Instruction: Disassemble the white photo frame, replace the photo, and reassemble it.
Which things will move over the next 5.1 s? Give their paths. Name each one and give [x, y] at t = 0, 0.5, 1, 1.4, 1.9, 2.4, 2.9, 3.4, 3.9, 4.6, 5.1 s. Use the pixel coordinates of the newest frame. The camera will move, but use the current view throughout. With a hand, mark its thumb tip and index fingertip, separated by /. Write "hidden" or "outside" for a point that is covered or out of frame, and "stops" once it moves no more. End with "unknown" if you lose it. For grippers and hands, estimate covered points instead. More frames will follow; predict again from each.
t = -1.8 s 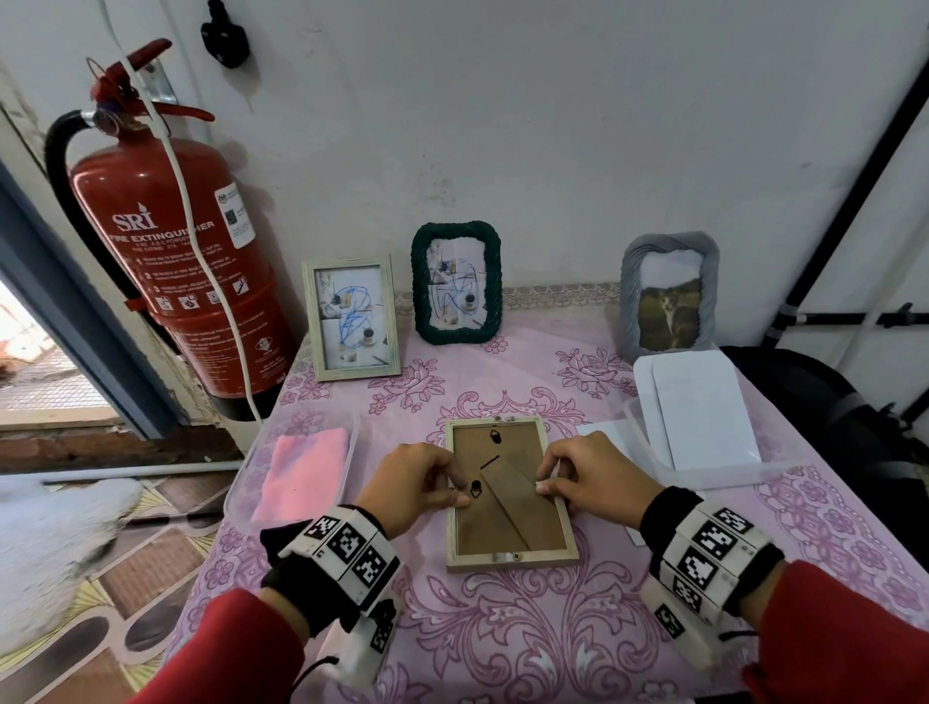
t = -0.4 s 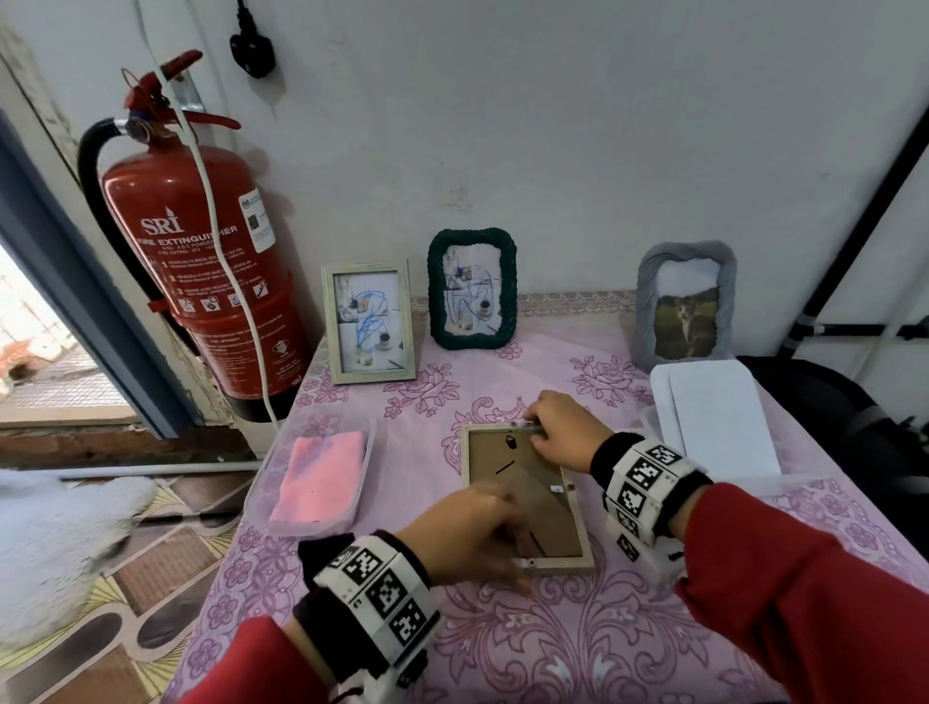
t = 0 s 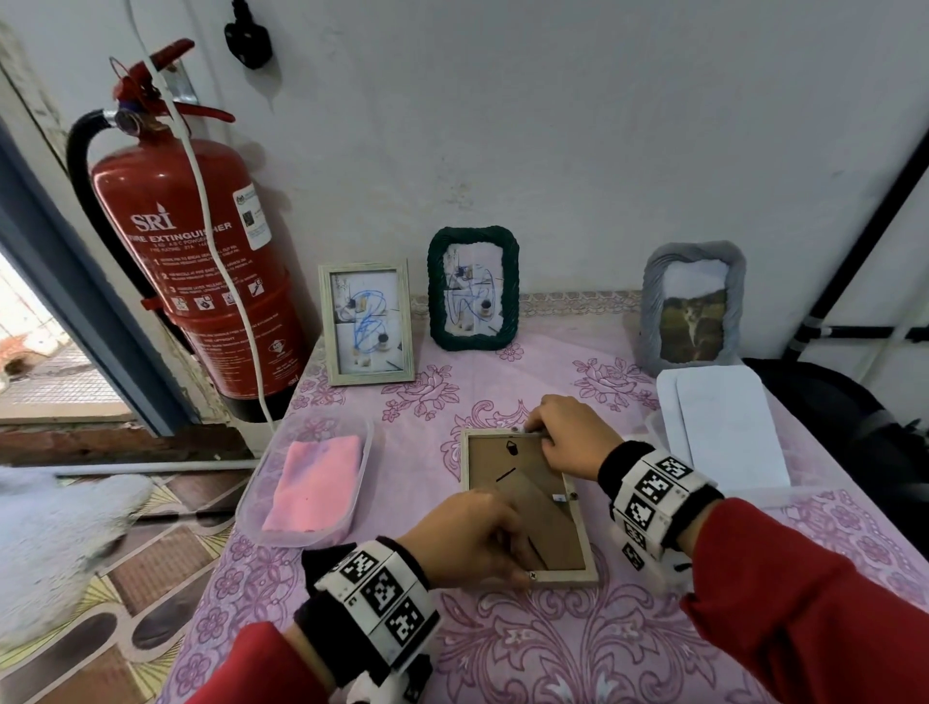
white wooden photo frame: [525, 504] [526, 505] [525, 504] [525, 503] [526, 504] [524, 505] [528, 500] [545, 485] [561, 415] [568, 389] [548, 411]
left hand: [527, 579]/[527, 563] [528, 563]/[530, 558] [524, 596]/[514, 557] [523, 597]/[529, 556] [520, 595]/[529, 551] [477, 503]/[459, 470] [478, 515]/[468, 496] [512, 484]/[503, 444] [557, 467]/[552, 401] [554, 435]/[549, 379] [480, 400]/[480, 355]
right hand: [552, 435]/[527, 433] [554, 434]/[530, 437] [536, 441]/[535, 432] [547, 440]/[531, 440] [559, 441]/[523, 445] [558, 461]/[533, 440] [547, 493]/[522, 474] [542, 446]/[529, 419] [572, 376]/[578, 346] [611, 352]/[631, 331] [615, 358]/[620, 338]

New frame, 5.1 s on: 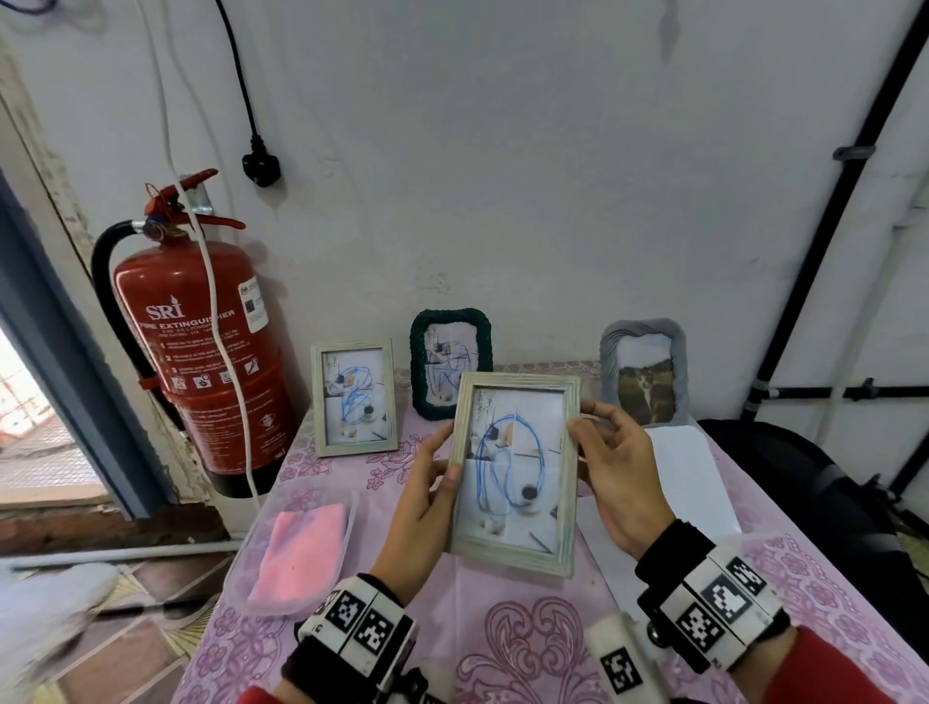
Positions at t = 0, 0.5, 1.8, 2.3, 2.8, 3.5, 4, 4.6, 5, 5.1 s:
white wooden photo frame: [515, 470] [497, 508] [492, 550] stops
pink cloth: [300, 554] [300, 554] [300, 554] [315, 554] [349, 483] [502, 547] [486, 542] [467, 547] [487, 549] [485, 531]
left hand: [455, 463]/[454, 422] [443, 499]/[444, 466] [389, 507]/[395, 479] [327, 567]/[331, 522] [351, 485]/[352, 450] [491, 531]/[503, 509] [473, 597]/[455, 488] [461, 612]/[446, 483] stops
right hand: [570, 421]/[572, 404] [524, 509]/[540, 445] [521, 551]/[526, 494] [520, 551]/[523, 495] [520, 550]/[523, 495] [523, 545]/[526, 493] [500, 503]/[500, 470] [464, 559]/[458, 547] [495, 567]/[491, 575] [494, 543]/[490, 551]

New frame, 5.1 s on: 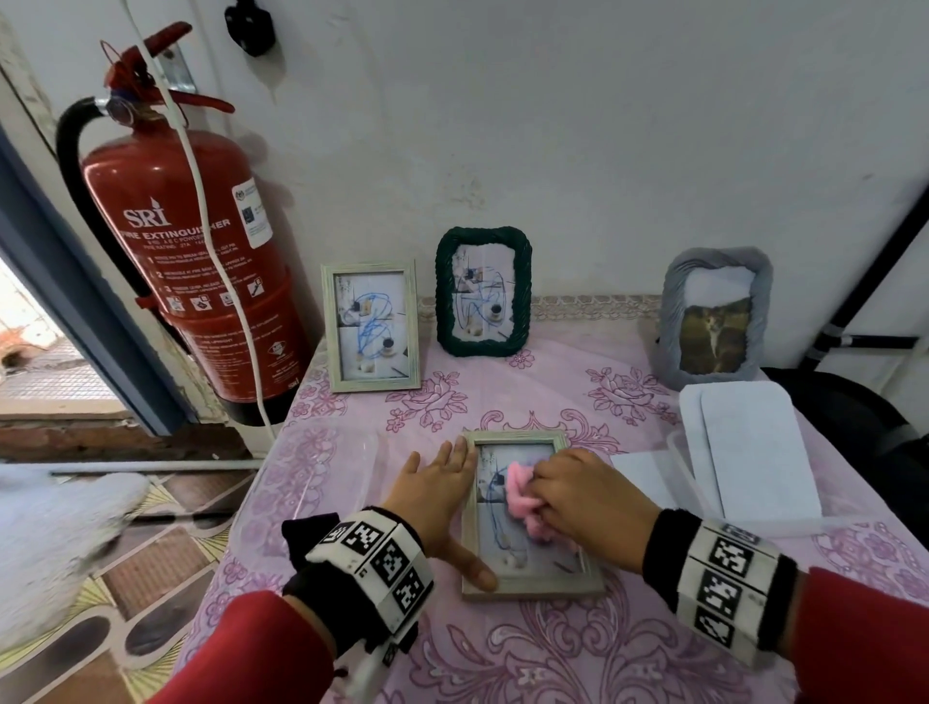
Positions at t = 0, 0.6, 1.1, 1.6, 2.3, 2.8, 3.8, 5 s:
pink cloth: [527, 501] [503, 531] [522, 472] [511, 543] [497, 495] [541, 508] [543, 501] [527, 469]
right hand: [530, 505]/[525, 512] [503, 535]/[487, 526] [525, 485]/[525, 492] [529, 567]/[514, 568] [498, 501]/[485, 490] [552, 516]/[539, 510] [557, 524]/[562, 516] [547, 472]/[549, 485]

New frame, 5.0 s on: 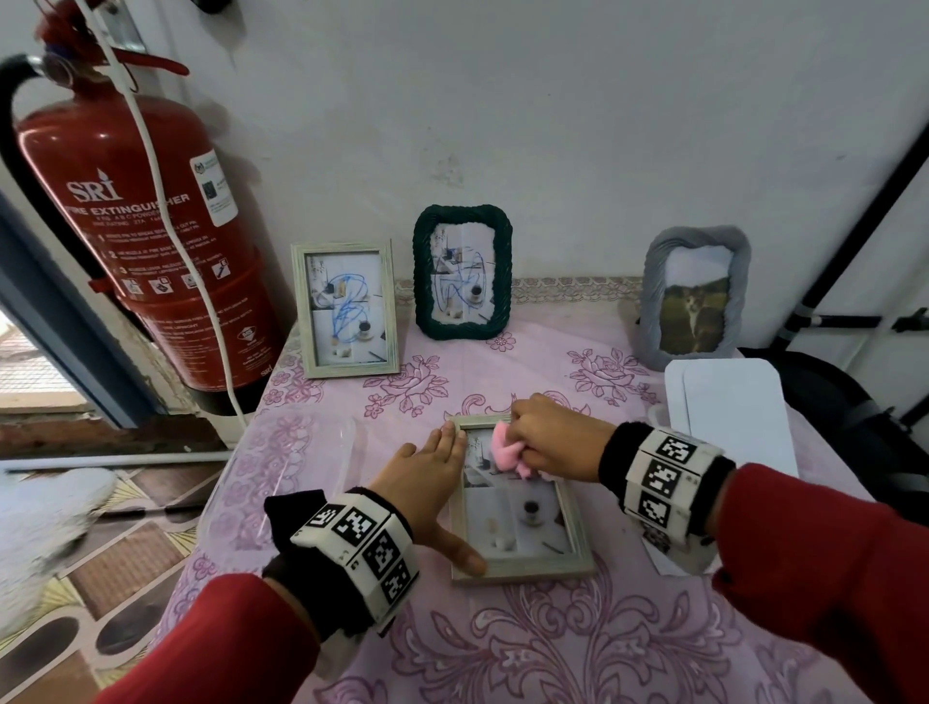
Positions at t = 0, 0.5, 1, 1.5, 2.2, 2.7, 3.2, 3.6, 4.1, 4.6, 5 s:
pink cloth: [509, 451] [503, 530] [529, 477] [523, 465] [525, 477] [488, 489] [528, 516] [557, 519] [549, 515] [526, 478] [382, 441]
left hand: [481, 564]/[469, 419] [480, 565]/[466, 420] [481, 565]/[467, 420] [480, 566]/[466, 424] [482, 566]/[467, 422] [483, 564]/[468, 422] [483, 565]/[465, 423] [506, 508]/[498, 438] [519, 485]/[506, 439] [501, 455]/[465, 401] [372, 417]/[349, 356]
right hand: [530, 454]/[532, 468] [517, 539]/[498, 536] [540, 481]/[550, 484] [530, 469]/[529, 467] [534, 481]/[526, 475] [492, 488]/[478, 486] [524, 520]/[513, 478] [543, 496]/[556, 454] [557, 473]/[573, 456] [540, 444]/[548, 403] [556, 451]/[560, 420]

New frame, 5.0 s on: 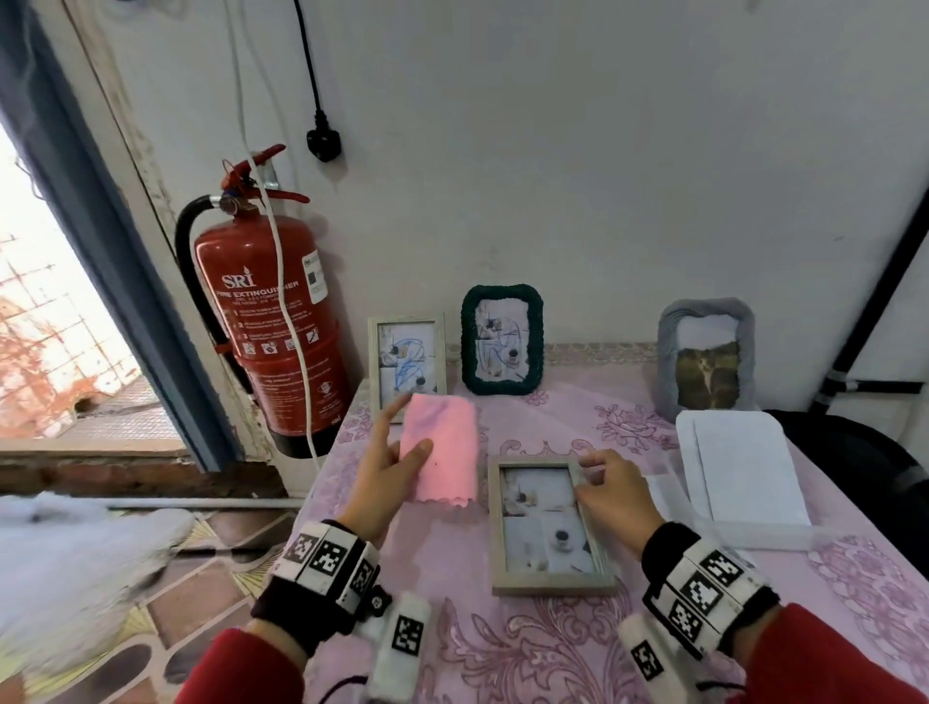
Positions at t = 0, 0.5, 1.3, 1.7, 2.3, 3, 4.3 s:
white wooden photo frame: [546, 523] [549, 522] [549, 521] [548, 474] [581, 421] [593, 340] [600, 334]
pink cloth: [440, 449] [351, 498] [360, 508] stops
left hand: [428, 444]/[413, 397] [350, 482]/[375, 457] [374, 487]/[373, 441] [482, 441]/[468, 418] [539, 402]/[527, 373] [559, 306]/[557, 300] [571, 308]/[569, 302]
right hand: [580, 485]/[583, 460] [580, 517]/[588, 484] [572, 519]/[580, 502] [583, 471]/[586, 444] [616, 414]/[626, 378] [630, 285]/[620, 265] [624, 299]/[624, 288]

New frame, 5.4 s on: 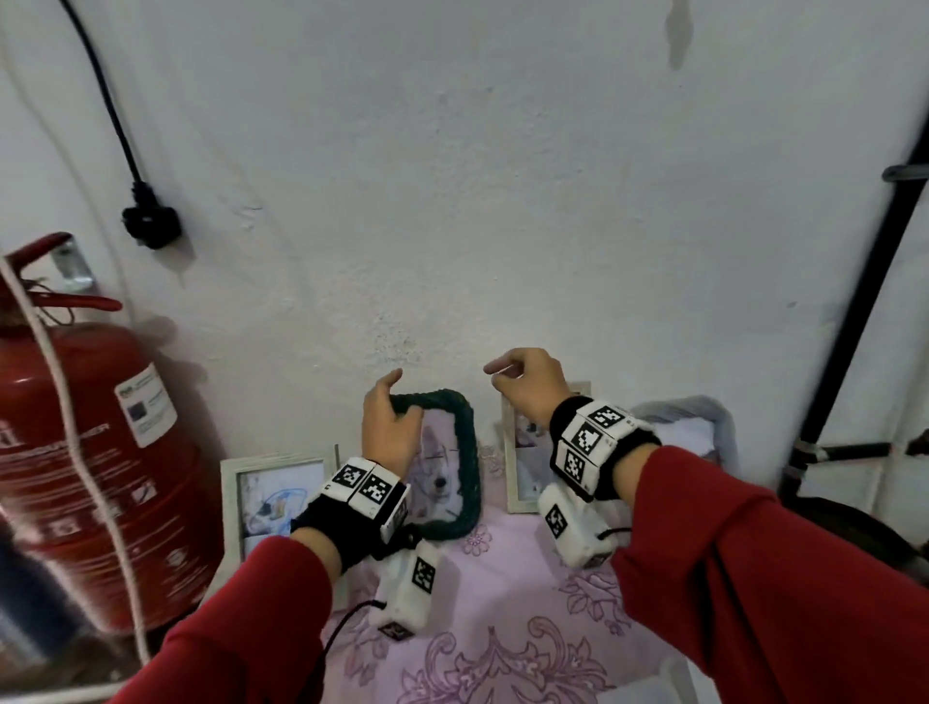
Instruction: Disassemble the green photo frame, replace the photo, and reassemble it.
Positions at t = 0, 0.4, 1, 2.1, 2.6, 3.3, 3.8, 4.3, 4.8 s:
green photo frame: [431, 464] [424, 464] [448, 470] outside outside outside outside outside outside
left hand: [414, 407]/[398, 370] [395, 439]/[361, 413] [390, 422]/[387, 403] [423, 649]/[395, 560] outside/[465, 670] outside outside outside outside
right hand: [500, 377]/[487, 370] [462, 443]/[473, 405] [499, 427]/[508, 396] [584, 636]/[597, 561] [573, 696]/[541, 648] outside/[576, 661] outside outside outside

